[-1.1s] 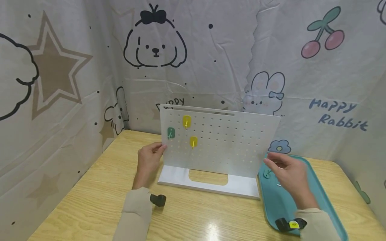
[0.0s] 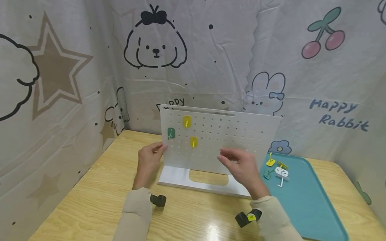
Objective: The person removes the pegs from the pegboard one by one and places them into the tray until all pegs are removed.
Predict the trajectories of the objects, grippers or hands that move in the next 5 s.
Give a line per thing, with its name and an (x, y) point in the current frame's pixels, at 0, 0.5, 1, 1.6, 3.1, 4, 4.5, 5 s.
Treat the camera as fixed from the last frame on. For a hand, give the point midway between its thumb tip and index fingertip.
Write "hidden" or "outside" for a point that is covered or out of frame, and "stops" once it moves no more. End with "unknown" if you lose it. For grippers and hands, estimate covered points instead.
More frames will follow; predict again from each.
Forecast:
yellow peg hook: (194, 142) (194, 142) (194, 142) (194, 141) (250, 154) (279, 156) (277, 158) (273, 163)
right hand: (219, 153) (201, 150) (191, 149) (191, 149) (248, 161) (275, 161) (273, 162) (272, 166)

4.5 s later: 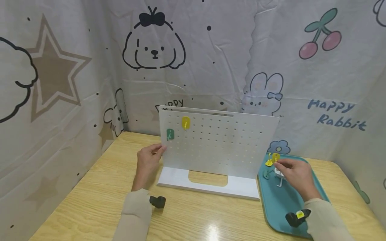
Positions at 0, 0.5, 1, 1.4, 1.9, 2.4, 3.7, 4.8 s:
yellow peg hook: (276, 158) (272, 163) (269, 172) stops
right hand: (272, 162) (271, 166) (272, 161) (267, 159) (251, 153) (231, 148) (186, 131) (182, 129)

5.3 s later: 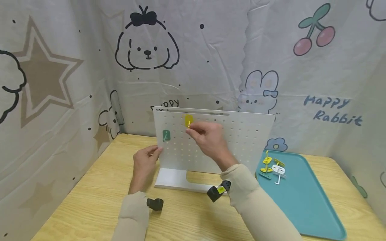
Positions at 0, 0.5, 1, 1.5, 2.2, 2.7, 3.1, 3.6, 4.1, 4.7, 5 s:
yellow peg hook: (189, 120) (213, 133) (235, 144) (261, 152) (278, 157) (275, 159) (271, 163) (268, 171) stops
right hand: (186, 130) (212, 143) (234, 152) (259, 160) (275, 160) (272, 161) (270, 162) (268, 158) (255, 153) (224, 151) (210, 148)

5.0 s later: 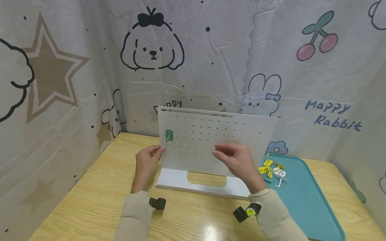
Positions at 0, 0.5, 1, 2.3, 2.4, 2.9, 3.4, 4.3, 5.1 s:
right hand: (213, 149) (192, 145) (175, 142) (166, 140) stops

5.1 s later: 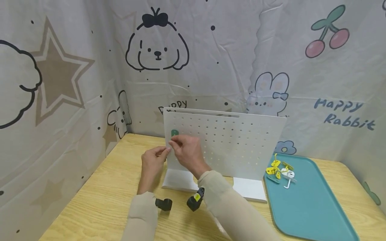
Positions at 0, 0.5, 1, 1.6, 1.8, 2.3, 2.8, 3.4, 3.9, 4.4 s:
green peg hook: (175, 133) (169, 129) (181, 131) (191, 139) (197, 142) (219, 148) (250, 154) (285, 158) (283, 159) (279, 159)
right hand: (170, 140) (168, 139) (177, 140) (188, 148) (194, 151) (217, 157) (247, 161) (281, 161) stops

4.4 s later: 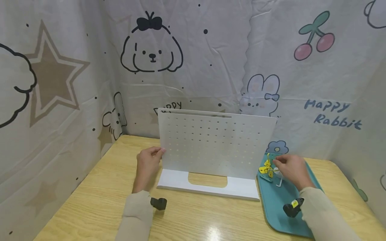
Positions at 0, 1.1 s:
green peg hook: (272, 159) (272, 167)

